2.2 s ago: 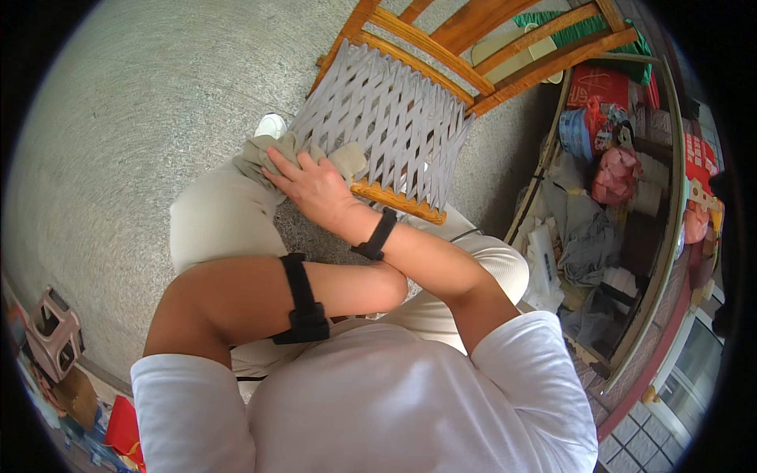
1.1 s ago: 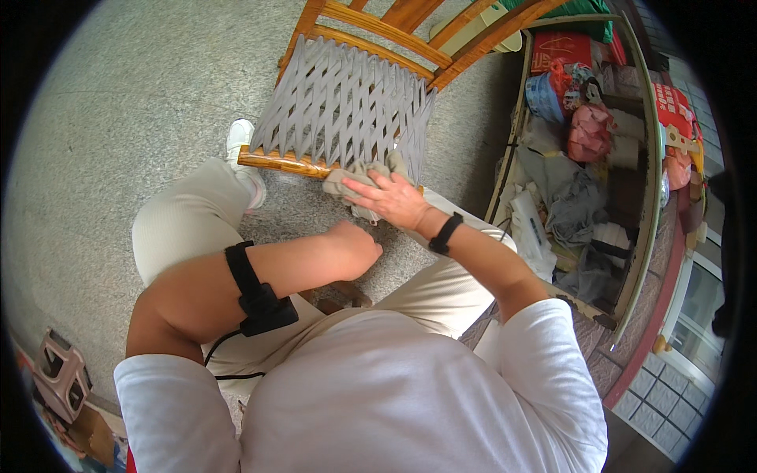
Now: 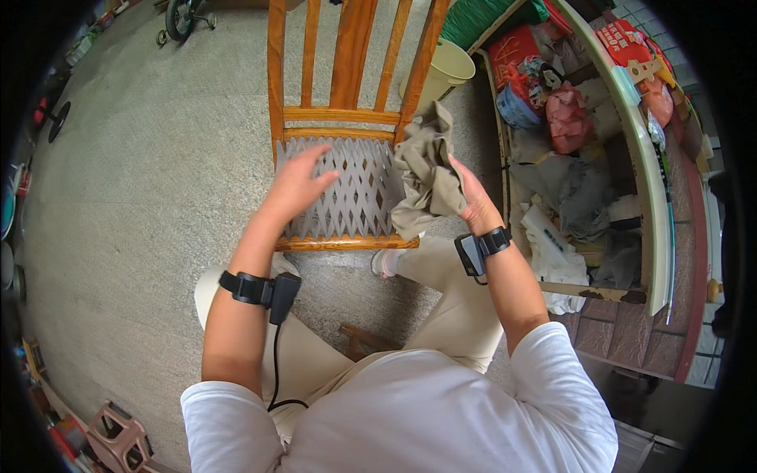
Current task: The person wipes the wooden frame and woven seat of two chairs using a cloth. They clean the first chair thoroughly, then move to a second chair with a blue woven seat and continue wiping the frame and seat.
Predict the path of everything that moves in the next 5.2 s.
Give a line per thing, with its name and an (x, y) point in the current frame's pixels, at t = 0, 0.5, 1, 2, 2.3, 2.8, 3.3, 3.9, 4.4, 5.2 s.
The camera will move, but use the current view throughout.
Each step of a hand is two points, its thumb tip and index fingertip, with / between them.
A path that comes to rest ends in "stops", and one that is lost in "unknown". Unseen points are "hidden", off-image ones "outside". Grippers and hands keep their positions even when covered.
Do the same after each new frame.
grey-beige cleaning cloth: (426, 171) (354, 156) (359, 156) (367, 152) (457, 110) (465, 106) (460, 107) (460, 114) (456, 111) (448, 113)
wooden chair with grey woven seat: (343, 148) (343, 148) (343, 148) (343, 148) (343, 148) (311, 139) (208, 153) (185, 167) (206, 164) (226, 144)
left hand: (339, 174)/(330, 144) (338, 152)/(345, 145) (332, 141)/(339, 132) (329, 130)/(333, 132) (265, 66)/(227, 67) (229, 56)/(223, 58) (98, 155)/(97, 175) (125, 195)/(128, 208) (285, 204)/(278, 169) (329, 242)/(325, 217)
right hand: (444, 153)/(425, 152) (396, 145)/(391, 122) (402, 139)/(388, 126) (392, 142)/(383, 129) (482, 111)/(465, 107) (493, 110)/(479, 105) (500, 107)/(488, 95) (499, 106)/(490, 95) (489, 104)/(481, 91) (482, 103)/(474, 88)

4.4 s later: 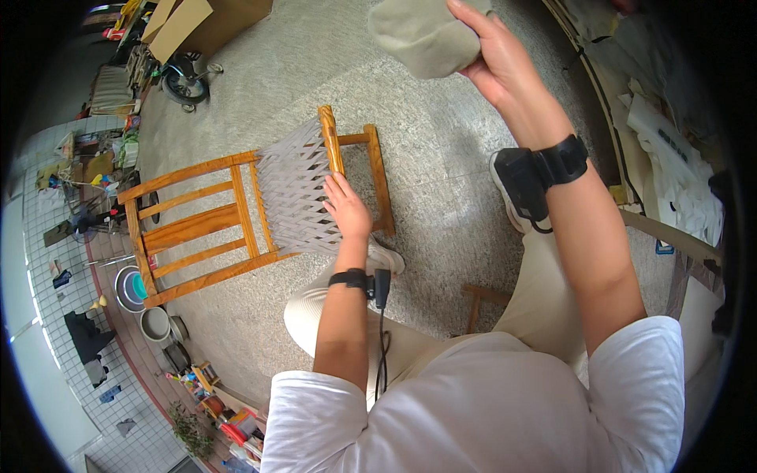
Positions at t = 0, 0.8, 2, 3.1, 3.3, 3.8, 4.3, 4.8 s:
grey-beige cleaning cloth: (426, 35) (410, 50) (365, 163) (301, 211) (288, 217) (264, 228) (290, 213) (325, 167)
wooden chair with grey woven seat: (270, 203) (266, 191) (253, 197) stops
left hand: (357, 199)/(333, 172) (400, 229)/(391, 203) (457, 257)/(459, 238) (277, 216)/(276, 211) (270, 218)/(270, 214) (272, 216)/(267, 215) (276, 210)/(271, 204) (322, 179)/(288, 153)
right hand: outside (435, 8)/outside (375, 159)/(344, 137) (306, 211)/(302, 209) (295, 220)/(282, 214) (272, 227)/(253, 225) (290, 206)/(276, 199) (330, 168)/(322, 137)

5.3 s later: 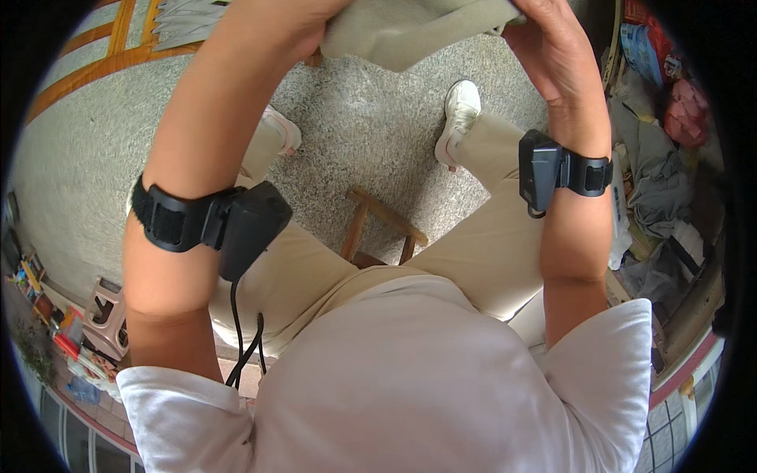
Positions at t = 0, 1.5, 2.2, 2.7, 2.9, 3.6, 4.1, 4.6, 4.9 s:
grey-beige cleaning cloth: (414, 26) (513, 19) (574, 88) (579, 191) (491, 279) (353, 249) (508, 176) (393, 199) (388, 222)
wooden chair with grey woven seat: (148, 30) hidden hidden outside outside hidden hidden hidden hidden
wooden chair with blue woven seat: hidden (364, 319) (364, 319) (364, 319) (364, 319) (364, 319) (364, 319) (364, 319) (446, 249)
left hand: outside outside outside (602, 7)/(599, 11) (652, 67)/(656, 88) (598, 62)/(601, 91) (559, 52)/(564, 78) (568, 99)/(575, 126) (530, 158)/(543, 199)
right hand: outside (535, 27)/(524, 26) (589, 101)/(585, 103) (581, 201)/(581, 203) (494, 290)/(493, 293) (343, 265)/(345, 261) (513, 192)/(510, 191) (397, 207)/(397, 225) (406, 246)/(399, 260)

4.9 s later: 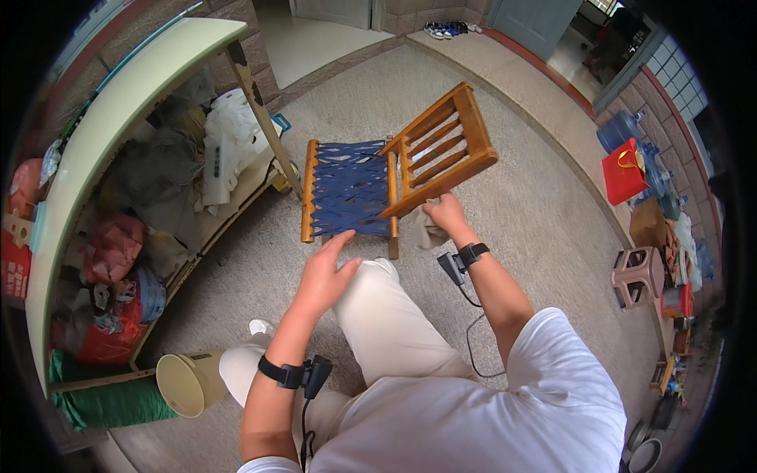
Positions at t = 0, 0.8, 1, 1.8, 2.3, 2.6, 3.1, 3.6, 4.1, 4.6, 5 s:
grey-beige cleaning cloth: (426, 227) (346, 241) (329, 250) (461, 149) (470, 131) (460, 104) (373, 90) (303, 112) (343, 207) (338, 241) (234, 316)
wooden chair with blue woven seat: (390, 180) (319, 197) (312, 194) (364, 185) (365, 200) (369, 199) (345, 224) (312, 230) stops
patterned blue fabric strip: (441, 120) (441, 120) (441, 120) (441, 120) (441, 120) (441, 120) (441, 120) (441, 120) (289, 220) (148, 222) (194, 186)
left hand: (355, 261)/(348, 230) (318, 251)/(311, 231) (328, 260)/(319, 239) (368, 219)/(349, 192) (285, 232)/(284, 240) (298, 252)/(294, 259) (337, 308)/(336, 312) (319, 269)/(321, 270) (275, 221)/(274, 218) (101, 203)/(106, 195) (67, 181)/(83, 157)
right hand: (424, 208)/(430, 196) (367, 267)/(356, 236) (352, 268)/(340, 246) (467, 138)/(461, 120) (481, 131)/(473, 111) (473, 105)/(463, 87) (383, 84)/(368, 75) (312, 101)/(293, 78) (347, 196)/(343, 178) (343, 231)/(326, 216) (243, 300)/(216, 286)

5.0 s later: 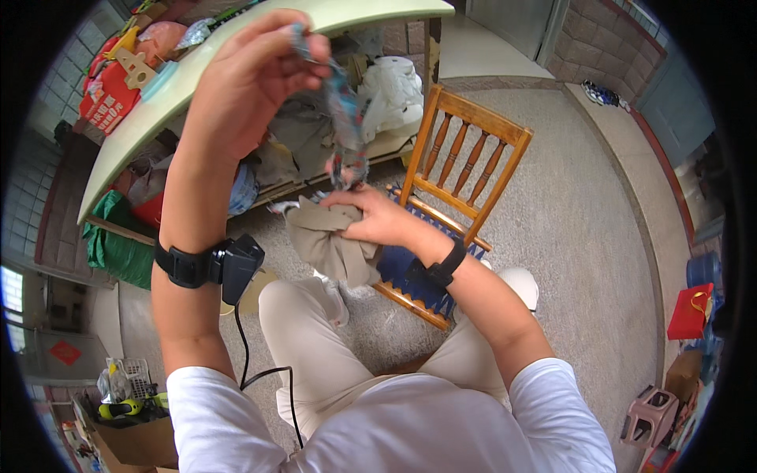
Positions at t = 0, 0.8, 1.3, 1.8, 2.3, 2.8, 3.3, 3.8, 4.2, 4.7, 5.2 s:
grey-beige cleaning cloth: (329, 242) (422, 237) (416, 242) (503, 118) (448, 226) (418, 226) (457, 124) (463, 198) (441, 208) (401, 128) (410, 196)
wooden chair with blue woven seat: (444, 210) (444, 210) (444, 210) (437, 227) (426, 227) (430, 210) (427, 235) (423, 232) (418, 233) (429, 242) (439, 251)
patterned blue fabric strip: (343, 118) (326, 178) hidden hidden hidden hidden hidden hidden hidden hidden hidden
left hand: (264, 37)/(290, 29) (298, 149)/(302, 150) (310, 146)/(306, 143) (381, 240)/(379, 255) (386, 262)/(381, 270) (382, 270)/(382, 276) (370, 278)/(370, 281) (378, 267)/(373, 261) (404, 267)/(398, 250) (407, 339)/(437, 311) (422, 344)/(443, 313)
right hand: (345, 233)/(327, 209) (425, 226)/(413, 210) (421, 231)/(412, 217) (508, 133)/(507, 109) (455, 215)/(445, 197) (417, 228)/(402, 217) (465, 145)/(448, 124) (478, 198)/(469, 176) (450, 228)/(438, 203) (399, 152)/(378, 134) (417, 205)/(410, 181)

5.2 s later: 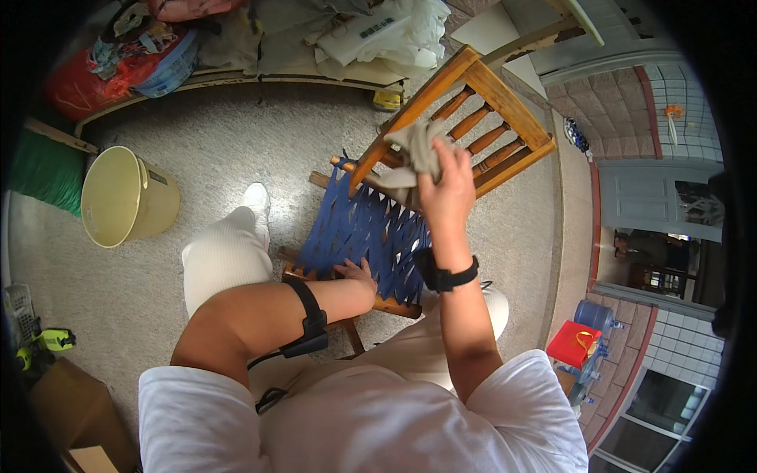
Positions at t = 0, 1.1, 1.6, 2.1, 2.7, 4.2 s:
grey-beige cleaning cloth: (414, 160) (388, 195) (373, 213) (394, 216) (393, 206) (364, 200)
wooden chair with blue woven seat: (384, 213) (374, 225) (360, 230) (386, 191) (375, 205) (387, 210)
left hand: (344, 312)/(367, 279) (343, 307)/(367, 278) (348, 313)/(367, 289) (377, 227)/(362, 216) (400, 111)/(387, 89) (401, 114)/(387, 92)
right hand: (416, 173)/(424, 143) (397, 180)/(412, 166) (378, 210)/(394, 176) (400, 220)/(406, 196) (399, 198)/(409, 179) (368, 191)/(376, 155)

